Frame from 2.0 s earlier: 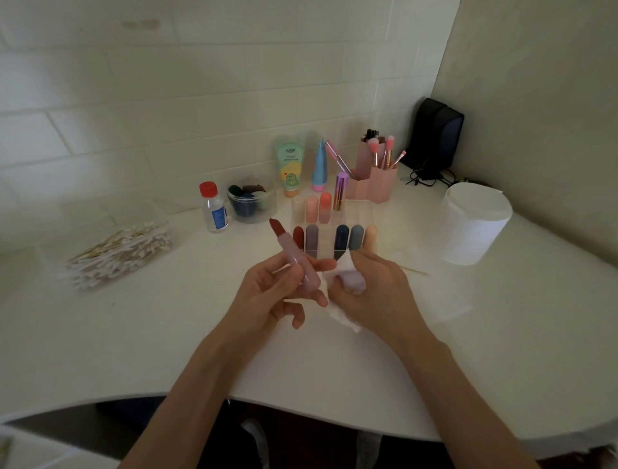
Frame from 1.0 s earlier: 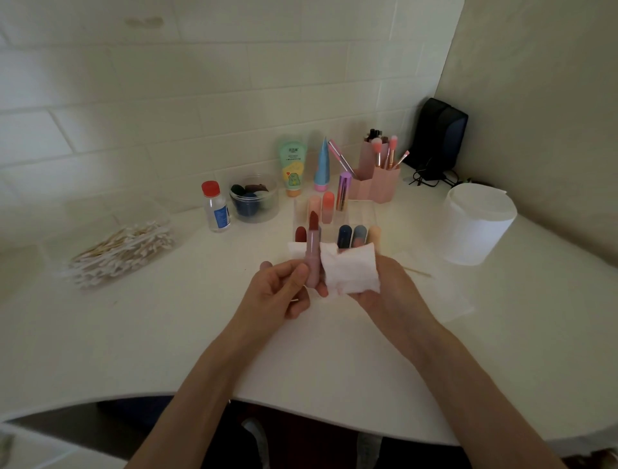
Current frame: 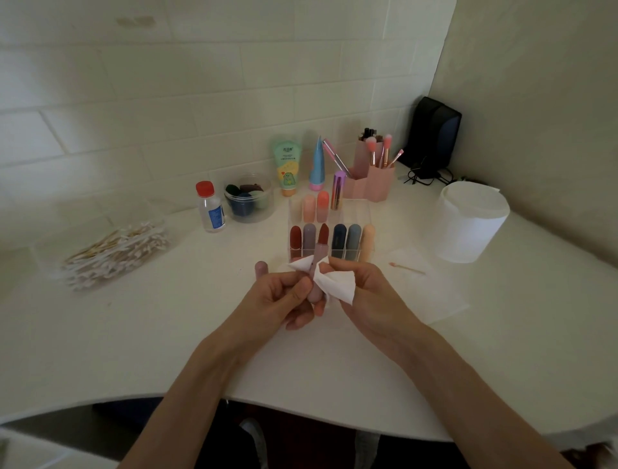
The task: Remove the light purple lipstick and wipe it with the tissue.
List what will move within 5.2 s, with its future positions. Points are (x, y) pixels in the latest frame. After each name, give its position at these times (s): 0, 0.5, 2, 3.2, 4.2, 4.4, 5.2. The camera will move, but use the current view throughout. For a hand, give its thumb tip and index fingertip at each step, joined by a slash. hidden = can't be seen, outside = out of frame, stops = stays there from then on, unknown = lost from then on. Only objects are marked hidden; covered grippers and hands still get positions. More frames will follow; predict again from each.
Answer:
light purple lipstick: (320, 261) (325, 257) (328, 257) (322, 257) (319, 256) (305, 265) (312, 256)
white stained tissue: (329, 278) (332, 277) (334, 276) (324, 279) (322, 279) (327, 283) (357, 272)
left hand: (309, 280)/(318, 300) (318, 284)/(328, 296) (308, 279)/(323, 279) (311, 284)/(313, 278) (320, 288)/(311, 283) (318, 289)/(312, 269) (320, 269)/(310, 257)
right hand: (320, 264)/(300, 264) (326, 260)/(308, 270) (323, 267)/(311, 262) (313, 267)/(304, 264) (313, 267)/(305, 256) (314, 271)/(312, 259) (353, 257)/(348, 256)

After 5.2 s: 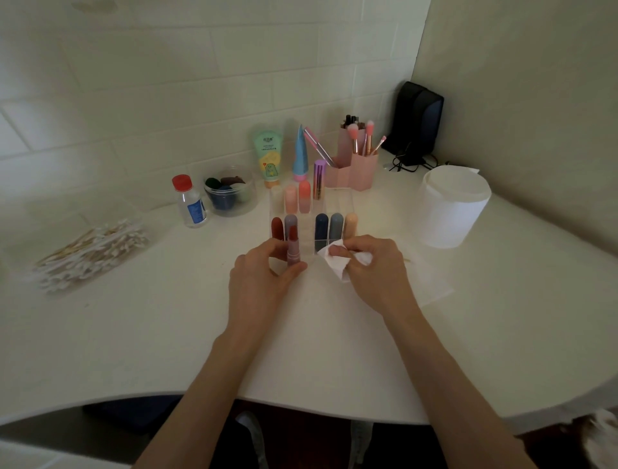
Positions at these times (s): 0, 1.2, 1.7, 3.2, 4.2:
light purple lipstick cap: (241, 259) (241, 259) (241, 259) (247, 262) (250, 284)
white stained tissue: (340, 261) (335, 265) (334, 264) (307, 309) (273, 314)
left hand: (303, 260)/(293, 248) (300, 260)/(290, 248) (302, 259)/(290, 249) (255, 261)/(253, 258) (254, 277)/(263, 281)
right hand: (336, 246)/(331, 246) (330, 252)/(325, 259) (328, 253)/(325, 260) (295, 304)/(292, 296) (272, 289)/(271, 278)

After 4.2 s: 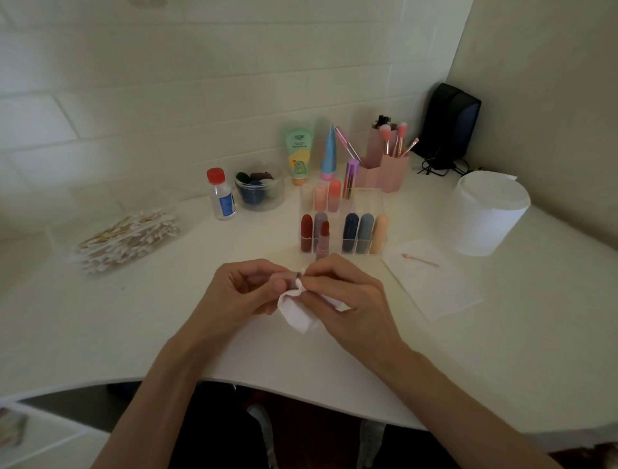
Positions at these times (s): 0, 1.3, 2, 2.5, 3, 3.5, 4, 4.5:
light purple lipstick cap: (285, 278) (294, 274) stops
white stained tissue: (303, 309) (307, 302) stops
left hand: (287, 272)/(295, 276) (285, 275)/(299, 274) (288, 271)/(300, 260) (289, 272)/(302, 263) (288, 276)/(295, 261) (285, 276)/(291, 264) (289, 275)/(299, 265) (290, 271)/(296, 260)
right hand: (303, 285)/(302, 274) (308, 282)/(309, 274) (307, 279)/(309, 268) (308, 278)/(312, 269) (307, 279)/(311, 272) (310, 279)/(308, 268) (311, 278)/(313, 269) (311, 279)/(313, 269)

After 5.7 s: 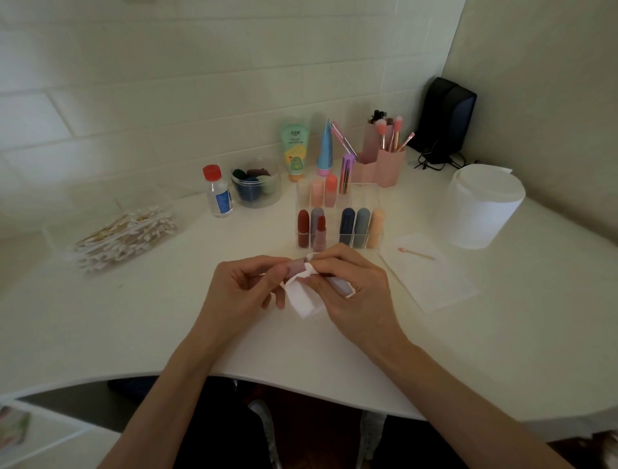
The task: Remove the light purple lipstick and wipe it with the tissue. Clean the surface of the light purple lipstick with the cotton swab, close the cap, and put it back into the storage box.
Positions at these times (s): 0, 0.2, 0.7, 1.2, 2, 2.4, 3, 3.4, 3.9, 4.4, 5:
light purple lipstick: (320, 238) (320, 238) (320, 238) (320, 238) (320, 238) (320, 238) (320, 238) (319, 234) (317, 215) (332, 227) (331, 236)
light purple lipstick cap: (295, 267) (291, 265) (278, 256) (258, 251) (260, 259) stops
white stained tissue: (308, 293) (306, 293) (343, 260) (338, 302) (352, 297) stops
cotton swab: (417, 253) (417, 253) (417, 253) (417, 253) (417, 253) (417, 253) (420, 253) (422, 246) (362, 235) (351, 240) (351, 246)
left hand: (283, 268)/(297, 262) (284, 274)/(288, 256) (271, 266)/(273, 248) (258, 255)/(258, 241) (261, 257)/(263, 245) (268, 257)/(251, 223) (324, 243)/(305, 234) (324, 243)/(315, 243) (321, 241)/(320, 231) (331, 253)/(329, 241) (337, 264)/(340, 242)
right hand: (309, 272)/(310, 263) (304, 273)/(301, 264) (337, 246)/(332, 233) (318, 295)/(316, 277) (369, 232)/(364, 245) (416, 250)/(408, 236) (431, 252)/(429, 250) (433, 248)/(432, 249) (360, 242)/(356, 242) (351, 244)/(347, 239) (347, 245)/(340, 234)

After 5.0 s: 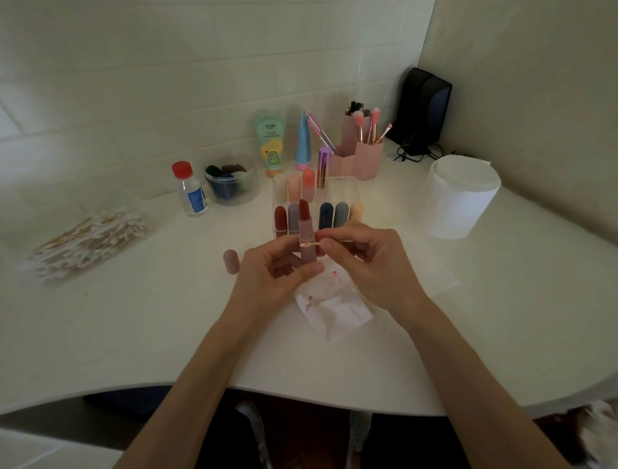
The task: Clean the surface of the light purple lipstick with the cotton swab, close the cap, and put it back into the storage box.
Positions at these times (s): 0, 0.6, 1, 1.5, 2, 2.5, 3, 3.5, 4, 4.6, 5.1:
light purple lipstick: (307, 233) (302, 231) (302, 231) (299, 229) (299, 234) (298, 234) (300, 231) (298, 232) (299, 229) (297, 230) (292, 223)
cotton swab: (324, 244) (320, 243) (318, 244) (316, 243) (316, 244) (315, 245) (315, 242) (330, 234) (327, 239) (323, 242) (343, 231)
left hand: (315, 261)/(318, 239) (309, 259)/(307, 230) (310, 259)/(304, 240) (310, 260)/(311, 232) (306, 256)/(305, 233) (299, 254)/(312, 235) (298, 254)/(310, 251) (297, 254)/(313, 236) (301, 254)/(303, 233) (299, 252)/(297, 232) (296, 250)/(295, 236)
right hand: (325, 241)/(318, 230) (323, 243)/(314, 234) (322, 246)/(313, 237) (320, 245)/(313, 240) (321, 244)/(313, 236) (319, 246)/(311, 238) (322, 241)/(312, 238) (335, 234)/(328, 232) (330, 237)/(324, 236) (326, 241)/(321, 237) (340, 231)/(337, 230)

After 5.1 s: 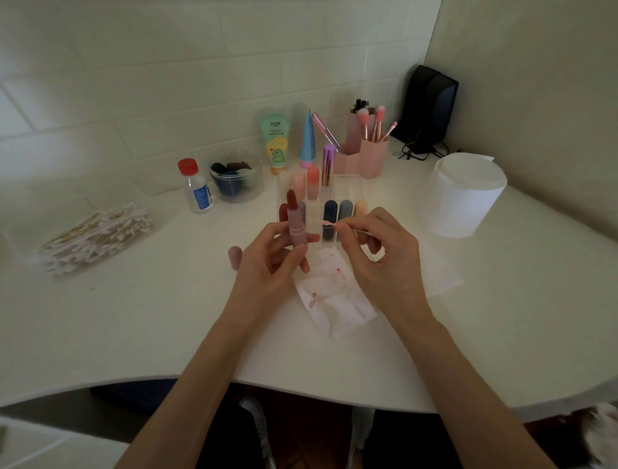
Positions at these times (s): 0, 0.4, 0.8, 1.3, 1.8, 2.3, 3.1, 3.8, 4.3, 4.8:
light purple lipstick cap: (236, 257) (236, 257) (236, 257) (236, 257) (235, 253) (234, 248) (274, 255) (268, 259) (272, 261) (263, 259)
cotton swab: (348, 228) (359, 223) (360, 223) (359, 225) (362, 224) (341, 229) (306, 256) (300, 271) (305, 260) (298, 269)
left hand: (300, 247)/(300, 233) (306, 238)/(298, 225) (305, 243)/(291, 234) (304, 247)/(291, 233) (292, 249)/(276, 226) (241, 248)/(241, 251) (263, 252)/(274, 246) (261, 257)/(268, 247) (264, 262)/(272, 252) (256, 258)/(264, 249)
right hand: (345, 229)/(341, 227) (357, 223)/(354, 226) (359, 222)/(355, 226) (358, 225)/(356, 227) (361, 222)/(357, 226) (342, 232)/(333, 214) (308, 253)/(310, 251) (298, 269)/(300, 268) (307, 255)/(307, 255) (298, 264)/(300, 269)

